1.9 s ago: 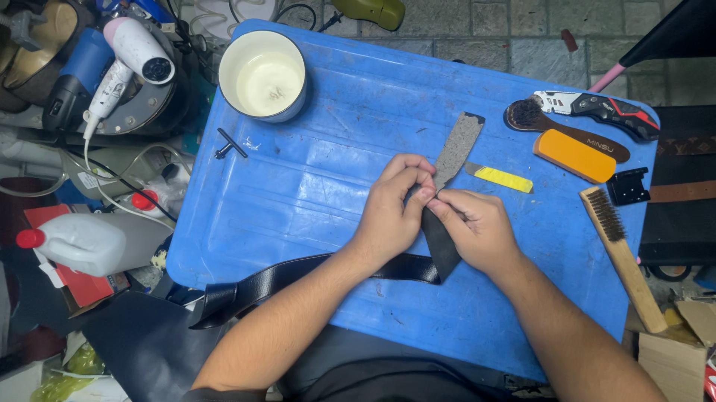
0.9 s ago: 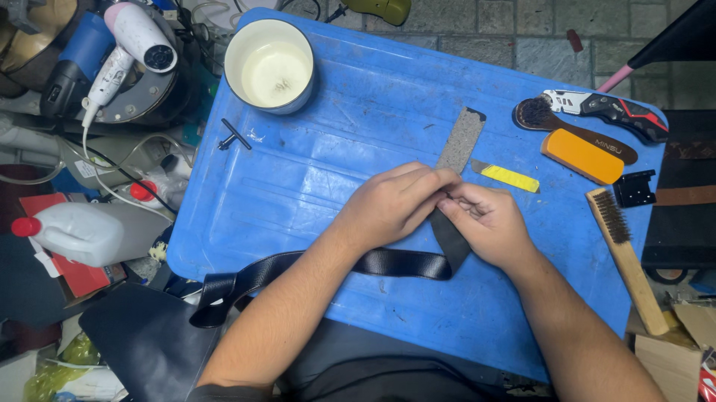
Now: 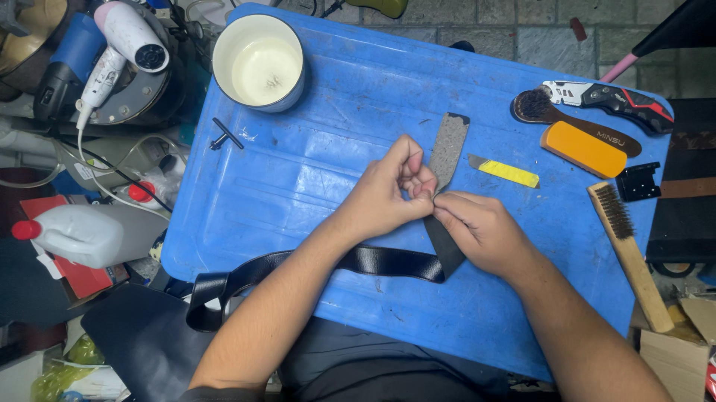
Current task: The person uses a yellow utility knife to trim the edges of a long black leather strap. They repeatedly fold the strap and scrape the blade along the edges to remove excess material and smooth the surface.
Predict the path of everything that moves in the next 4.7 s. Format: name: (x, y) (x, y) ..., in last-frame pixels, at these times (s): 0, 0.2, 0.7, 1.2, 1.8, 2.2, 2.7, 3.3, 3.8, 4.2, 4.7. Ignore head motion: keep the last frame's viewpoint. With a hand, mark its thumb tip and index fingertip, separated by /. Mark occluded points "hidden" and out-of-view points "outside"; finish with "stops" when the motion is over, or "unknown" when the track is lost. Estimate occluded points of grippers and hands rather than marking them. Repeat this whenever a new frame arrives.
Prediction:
yellow utility knife: (505, 171) (505, 171) (505, 171) (505, 171) (505, 171) (503, 171) (490, 186) (474, 204) stops
left hand: (432, 196)/(413, 174) (430, 192)/(422, 167) (437, 205)/(435, 183) (439, 203)/(437, 177) (439, 195)/(434, 181) (437, 184)/(434, 180) (439, 191)/(442, 172) (435, 197)/(439, 181) stops
right hand: (439, 215)/(433, 204) (442, 208)/(438, 201) (441, 212)/(434, 203) (441, 214)/(435, 209) (450, 204)/(438, 188) (493, 179)/(499, 156) (485, 183)/(482, 164) (453, 214)/(451, 189) (452, 212)/(449, 190) (454, 205)/(452, 185) (454, 209)/(454, 184)

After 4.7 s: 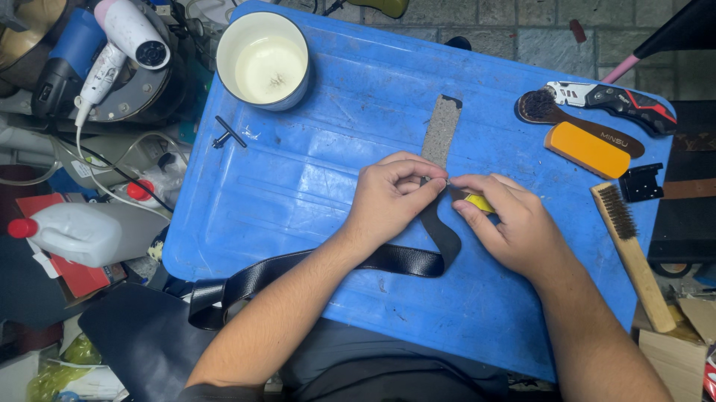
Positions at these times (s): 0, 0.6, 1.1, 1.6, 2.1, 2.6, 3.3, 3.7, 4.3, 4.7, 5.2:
left hand: (439, 183)/(441, 177) (440, 184)/(442, 178) (439, 189)/(443, 173) (440, 190)/(442, 174) (440, 192)/(435, 157) (442, 194)/(428, 149) (440, 189)/(415, 136) (441, 191)/(421, 140) (442, 193)/(422, 140) (440, 193)/(420, 141) (438, 193)/(417, 138)

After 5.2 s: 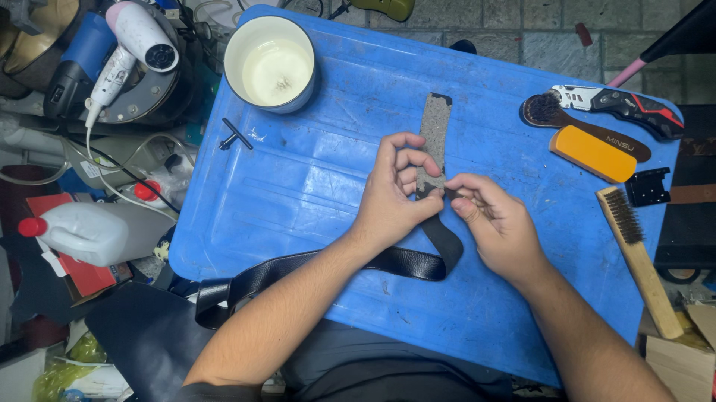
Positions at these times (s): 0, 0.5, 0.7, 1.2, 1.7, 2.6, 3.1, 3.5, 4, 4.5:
long black leather strap: (418, 265) (419, 265) (415, 265) (422, 266) (422, 267) (427, 264) (433, 260) (439, 258) (433, 258) (433, 256)
yellow utility knife: (472, 201) (486, 195) (492, 192) (508, 185) (527, 183) stops
left hand: (441, 196)/(421, 142) (442, 194)/(421, 142) (442, 194)/(420, 142) (445, 192)/(450, 160) (447, 194)/(448, 176) (445, 201)/(440, 194) (441, 200)/(441, 197) (447, 200)/(446, 182) (445, 196)/(438, 192) (447, 204)/(438, 202)
right hand: (457, 203)/(450, 185) (458, 198)/(450, 183) (460, 197)/(450, 183) (485, 183)/(497, 167) (451, 202)/(455, 182) (453, 206)/(450, 193) (457, 206)/(455, 199) (462, 200)/(462, 189) (452, 206)/(449, 192) (454, 206)/(452, 196)

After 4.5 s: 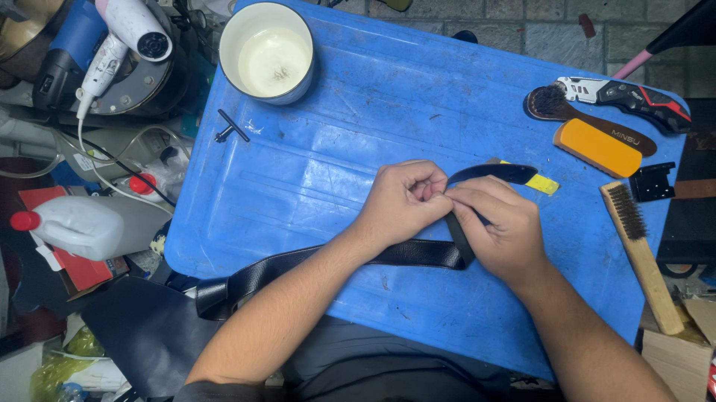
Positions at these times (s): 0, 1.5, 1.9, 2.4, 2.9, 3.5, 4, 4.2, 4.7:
long black leather strap: (432, 252) (441, 247) (443, 248) (444, 244) (443, 244) (446, 240) (449, 245) (445, 242) (424, 253)
left hand: (447, 199)/(438, 197) (440, 177)/(446, 174) (441, 179)/(443, 182) (448, 180)/(448, 174) (444, 179)/(444, 178) (450, 182)/(452, 176) (446, 188)/(447, 185) (425, 148)/(423, 157) (458, 187)/(460, 165)
right hand: (454, 201)/(452, 192) (456, 198)/(451, 188) (457, 201)/(451, 192) (464, 193)/(459, 182) (460, 198)/(451, 189) (466, 194)/(457, 186) (463, 207)/(453, 199) (473, 188)/(462, 180) (471, 192)/(477, 180)

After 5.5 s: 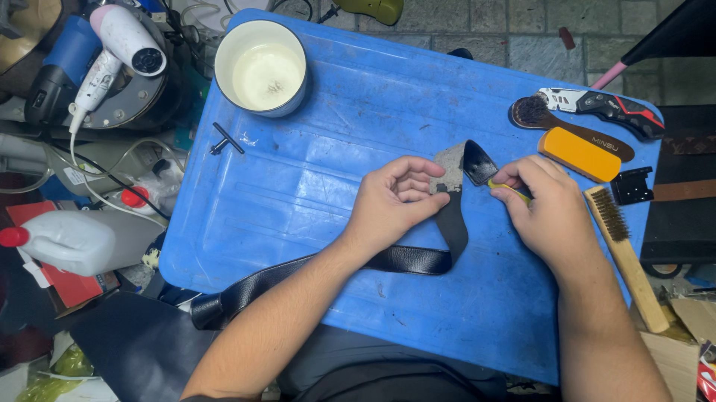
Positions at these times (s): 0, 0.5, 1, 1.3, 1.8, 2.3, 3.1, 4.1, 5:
long black leather strap: (423, 260) (424, 261) (392, 258) (388, 260) (410, 259) (407, 259) (408, 259) (396, 258) (401, 258)
yellow utility knife: (510, 190) (514, 198) (476, 205) (477, 188) (469, 204) (466, 203) (470, 202) (458, 198) (466, 203)
left hand: (445, 200)/(440, 176) (441, 187)/(437, 186) (415, 167)/(406, 165) (441, 194)/(434, 192) (434, 180)/(425, 178) (435, 178)/(427, 178) (441, 189)/(428, 168) (438, 192)/(431, 165) (435, 182)/(437, 174)
right hand: (495, 191)/(503, 178) (491, 197)/(499, 177) (460, 208)/(467, 200) (463, 190)/(469, 174) (453, 215)/(454, 196) (451, 212)/(450, 189) (452, 208)/(451, 186) (457, 202)/(452, 181) (444, 213)/(449, 186)

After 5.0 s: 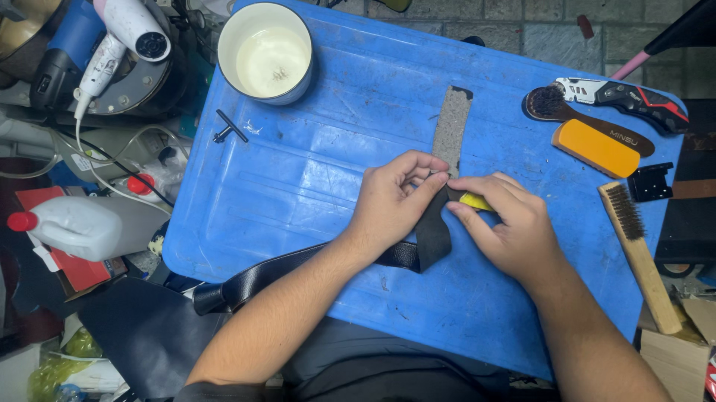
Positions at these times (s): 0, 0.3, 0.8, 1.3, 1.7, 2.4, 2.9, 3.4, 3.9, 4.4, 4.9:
yellow utility knife: (475, 201) (483, 201) (482, 202) (481, 202) (480, 197) (482, 199) (483, 201) (482, 199) (486, 198) (490, 198) (494, 197)
left hand: (442, 177)/(444, 168) (442, 178)/(442, 167) (439, 175)/(435, 162) (437, 176)/(426, 157) (444, 186)/(426, 158) (446, 185)/(425, 168) (446, 187)/(427, 168) (447, 188)/(419, 175) (448, 188)/(420, 176) (447, 187)/(444, 150) (444, 175)/(451, 175)
right hand: (451, 209)/(456, 181) (456, 205)/(460, 178) (454, 204)/(459, 178) (454, 202)/(457, 180) (460, 198)/(460, 175) (468, 195)/(461, 175) (459, 201)/(462, 177) (457, 199)/(461, 175) (463, 193)/(464, 170) (474, 191)/(471, 167) (471, 199)/(468, 175)

